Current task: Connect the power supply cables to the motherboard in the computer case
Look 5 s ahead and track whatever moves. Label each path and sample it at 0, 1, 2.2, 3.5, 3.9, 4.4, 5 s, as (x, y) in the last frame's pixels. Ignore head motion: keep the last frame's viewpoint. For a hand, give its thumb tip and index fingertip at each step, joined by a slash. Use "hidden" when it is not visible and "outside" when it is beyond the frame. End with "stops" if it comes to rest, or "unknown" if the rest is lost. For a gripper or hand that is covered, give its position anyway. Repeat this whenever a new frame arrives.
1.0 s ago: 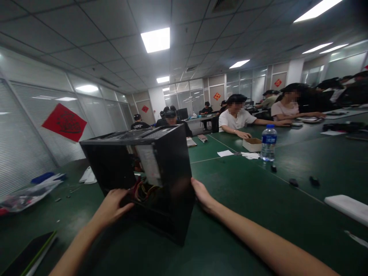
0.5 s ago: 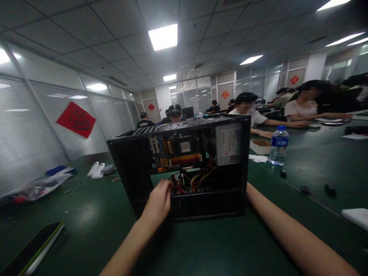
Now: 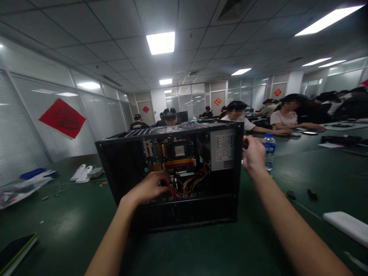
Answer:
multicolored power supply cable bundle: (183, 186) (185, 176) (190, 178) (185, 179) (185, 184) (186, 182) (184, 186)
left hand: (168, 188)/(171, 187) (171, 170)/(171, 164) (178, 175)/(172, 166) (176, 180)/(177, 162) (175, 182)/(176, 163) (172, 178)/(172, 177) (178, 180)/(176, 186)
right hand: (249, 134)/(247, 140) (181, 159)/(182, 156) (180, 164)/(179, 155) (185, 169)/(176, 154) (178, 181)/(172, 177) (186, 173)/(185, 172) (185, 177)/(184, 175)

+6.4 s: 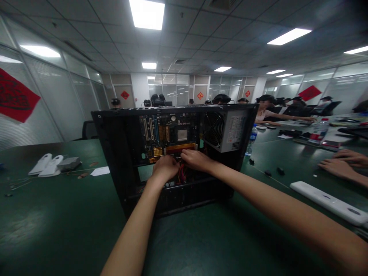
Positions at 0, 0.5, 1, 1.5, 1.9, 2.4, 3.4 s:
left hand: (178, 164)/(177, 168) (178, 161)/(178, 159) (178, 162)/(180, 162) (178, 163)/(181, 161) (179, 162)/(181, 163) (177, 160)/(176, 162) (176, 158)/(173, 162)

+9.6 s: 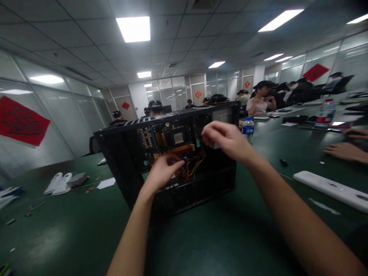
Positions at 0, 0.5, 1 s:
left hand: (184, 162)/(181, 163) (168, 153)/(169, 153) (178, 163)/(180, 158)
right hand: (205, 134)/(203, 138) (181, 153)/(180, 153) (188, 143)/(187, 145)

